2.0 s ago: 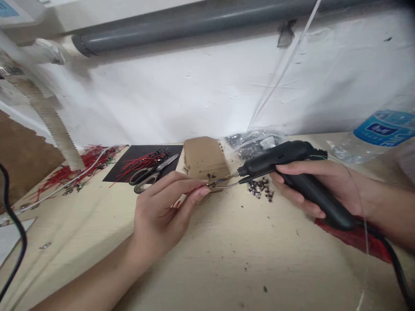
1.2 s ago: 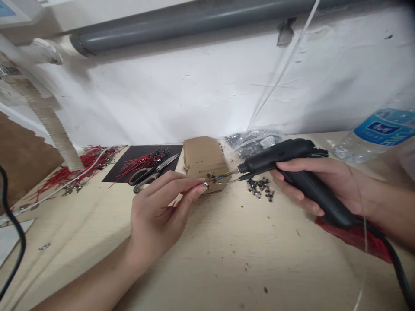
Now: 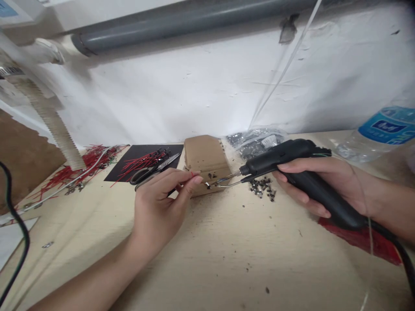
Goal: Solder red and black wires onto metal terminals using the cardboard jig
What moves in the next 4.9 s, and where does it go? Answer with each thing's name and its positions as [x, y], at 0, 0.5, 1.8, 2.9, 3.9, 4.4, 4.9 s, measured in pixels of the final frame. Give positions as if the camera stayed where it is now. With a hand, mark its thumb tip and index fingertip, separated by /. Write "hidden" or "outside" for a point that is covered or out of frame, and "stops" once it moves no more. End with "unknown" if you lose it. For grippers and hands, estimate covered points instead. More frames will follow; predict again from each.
left hand: [199, 177]/[199, 182] [200, 180]/[203, 180] [199, 181]/[200, 184] [200, 186]/[202, 186] stops

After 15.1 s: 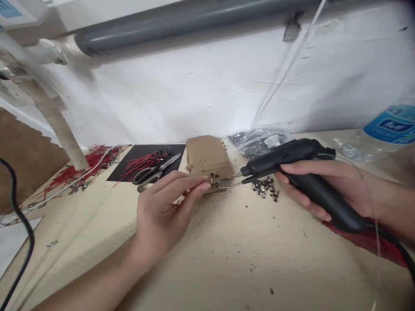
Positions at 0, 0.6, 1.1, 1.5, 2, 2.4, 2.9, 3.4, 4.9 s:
short red wire: [194, 188] [194, 191] [198, 191] [195, 182] [192, 176] [193, 178] [197, 186] [234, 247] [215, 219]
left hand: [206, 185]/[208, 183] [204, 187]/[210, 184] [201, 189]/[209, 185] [198, 182]/[202, 181] [197, 177]/[198, 178] [198, 179]/[202, 179] [201, 186]/[208, 182] [224, 255]/[245, 251] [210, 224]/[220, 216]

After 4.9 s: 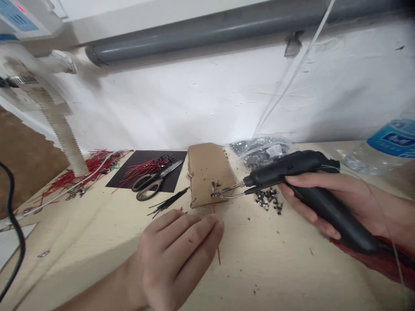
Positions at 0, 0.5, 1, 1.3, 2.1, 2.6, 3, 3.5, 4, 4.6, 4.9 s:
short red wire: [217, 233] [218, 233] [218, 231] [218, 228] [217, 226] [218, 226] [218, 225] [217, 225] [211, 217] stops
left hand: [212, 238]/[222, 230] [211, 238]/[223, 228] [209, 238]/[222, 227] [210, 236]/[222, 226] [210, 234]/[221, 224] [210, 233]/[222, 225] [209, 233]/[221, 223] [208, 230]/[221, 221] [203, 213]/[216, 211] [207, 215]/[219, 213] [205, 215]/[218, 214]

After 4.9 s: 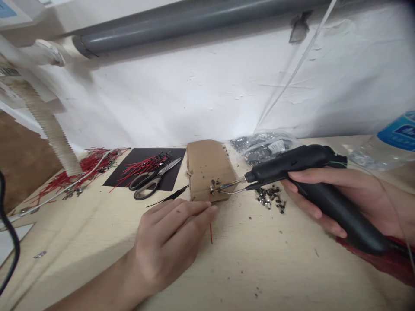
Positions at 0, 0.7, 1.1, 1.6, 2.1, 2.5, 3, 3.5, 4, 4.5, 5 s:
short red wire: [211, 219] [211, 219] [208, 221] [198, 213] [191, 191] [191, 192] [192, 192] [190, 190] [192, 196] [190, 199] [186, 194]
left hand: [204, 215]/[217, 214] [205, 214]/[216, 214] [199, 214]/[212, 214] [196, 208]/[207, 205] [191, 195]/[193, 192] [194, 193]/[194, 190] [194, 194]/[196, 191] [191, 193]/[192, 191] [194, 199]/[199, 198] [193, 200]/[196, 199] [188, 197]/[191, 196]

